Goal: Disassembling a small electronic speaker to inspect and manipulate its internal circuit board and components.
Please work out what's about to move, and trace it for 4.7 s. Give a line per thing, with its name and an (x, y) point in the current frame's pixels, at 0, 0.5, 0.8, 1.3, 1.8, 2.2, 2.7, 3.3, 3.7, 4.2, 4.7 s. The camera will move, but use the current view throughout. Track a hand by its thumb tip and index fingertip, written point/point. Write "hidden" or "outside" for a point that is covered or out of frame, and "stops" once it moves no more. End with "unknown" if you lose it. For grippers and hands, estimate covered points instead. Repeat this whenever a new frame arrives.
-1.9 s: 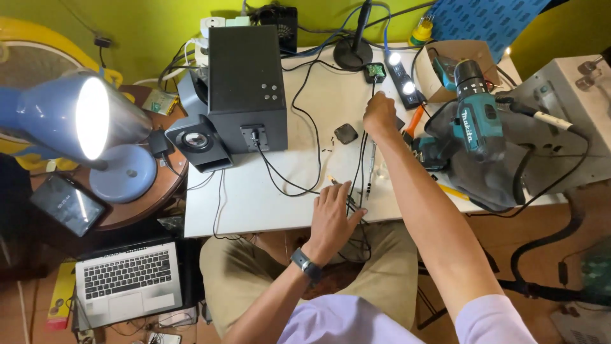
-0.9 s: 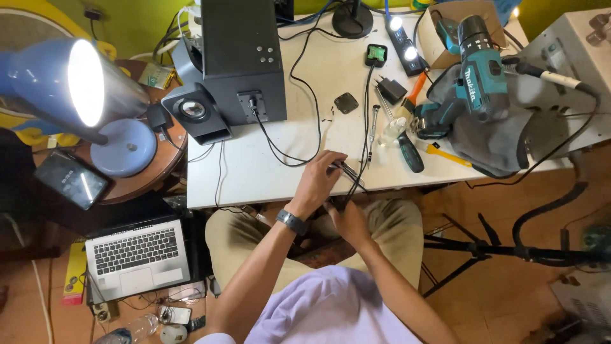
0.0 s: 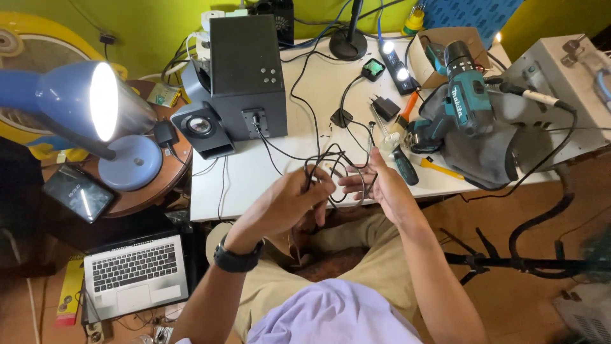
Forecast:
small black satellite speaker: (202, 130) (202, 130) (202, 130) (202, 130) (202, 130) (194, 129) (238, 182) (317, 163) (322, 151) stops
bunch of black cables: (334, 172) (360, 79) (363, 61) (368, 44) (350, 94) stops
left hand: (332, 184)/(335, 187) (386, 41)/(382, 59) outside/(392, 14) (372, 15)/(375, 10) (199, 129)/(185, 112) (212, 129)/(171, 110) (252, 178)/(206, 155) (285, 181)/(289, 173) (294, 168)/(298, 162) (300, 172)/(301, 166) (300, 173)/(300, 166)
right hand: (374, 148)/(346, 169) (331, 164)/(355, 138) (344, 106)/(337, 123) (387, 8)/(383, 1) (387, 51)/(399, 33) (311, 92)/(319, 80) (245, 226)/(265, 158) (329, 171)/(309, 171) (326, 167)/(324, 153) (326, 171)/(324, 154) (319, 171)/(315, 157)

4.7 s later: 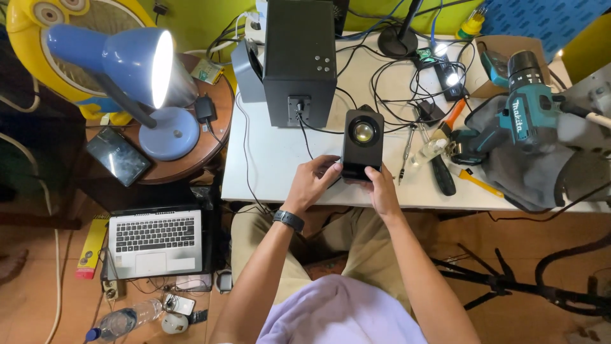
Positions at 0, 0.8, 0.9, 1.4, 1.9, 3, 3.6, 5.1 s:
small black satellite speaker: (363, 144) (358, 147) (358, 147) (360, 147) (362, 147) (329, 169) stops
left hand: (342, 164)/(339, 157) (343, 166)/(339, 159) (343, 166)/(339, 159) (343, 166)/(339, 158) (337, 163)/(338, 158) (319, 151)/(327, 165) (316, 152)/(326, 169) (312, 155)/(320, 168)
right hand: (360, 164)/(356, 150) (365, 168)/(365, 147) (366, 167)/(365, 147) (366, 167)/(367, 147) (367, 171)/(368, 151) (357, 184)/(351, 160) stops

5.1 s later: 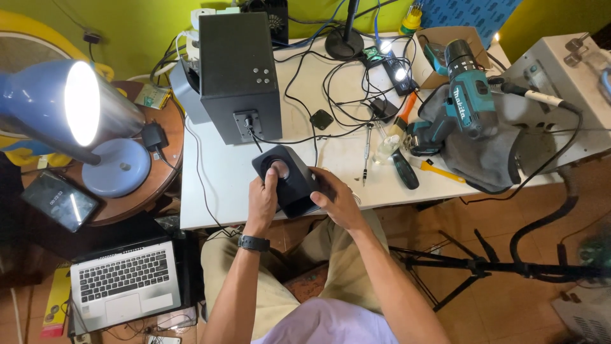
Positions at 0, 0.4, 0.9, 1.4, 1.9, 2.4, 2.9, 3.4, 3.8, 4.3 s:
small black satellite speaker: (285, 180) (286, 180) (287, 179) (298, 181) (316, 167) (315, 165) (315, 165) (313, 160) (290, 172) (213, 187)
left hand: (269, 169)/(281, 180) (275, 169)/(280, 179) (285, 171)/(285, 173) (266, 169)/(284, 176) (272, 172)/(255, 152) (261, 155)/(240, 128) (259, 155)/(241, 129) (283, 197)/(272, 176) (220, 237)/(222, 229) (164, 258)/(178, 258)
right hand: (311, 194)/(308, 170) (311, 193)/(309, 169) (311, 193)/(308, 170) (316, 190)/(311, 168) (335, 177)/(321, 162) (338, 175)/(322, 164) (341, 172)/(324, 167) (331, 172)/(314, 175) (292, 201)/(295, 165) (225, 203)/(222, 165)

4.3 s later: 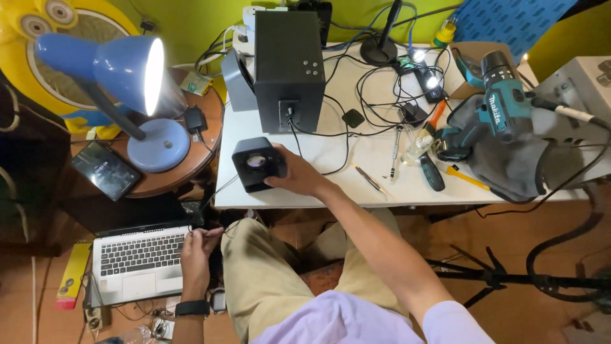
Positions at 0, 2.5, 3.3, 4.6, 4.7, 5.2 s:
small black satellite speaker: (258, 163) hidden (257, 147) stops
small green circuit board: (405, 62) hidden (394, 33) (314, 178) (319, 180) (336, 181)
bunch of black cables: (382, 96) (382, 96) (393, 96) (344, 143) stops
black tweezers: (369, 180) (369, 180) (369, 180) (366, 175) (365, 173) (380, 158)
left hand: (196, 233)/(208, 234) (371, 122)/(375, 119) (357, 75)/(354, 68) (321, 183)/(307, 175) (327, 184)/(312, 175) (350, 192)/(327, 176)
right hand: (265, 181)/(263, 147) (391, 64)/(392, 64) (390, 48)/(399, 45) (367, 184)/(370, 176) (370, 176)/(369, 170) (362, 170)/(362, 165)

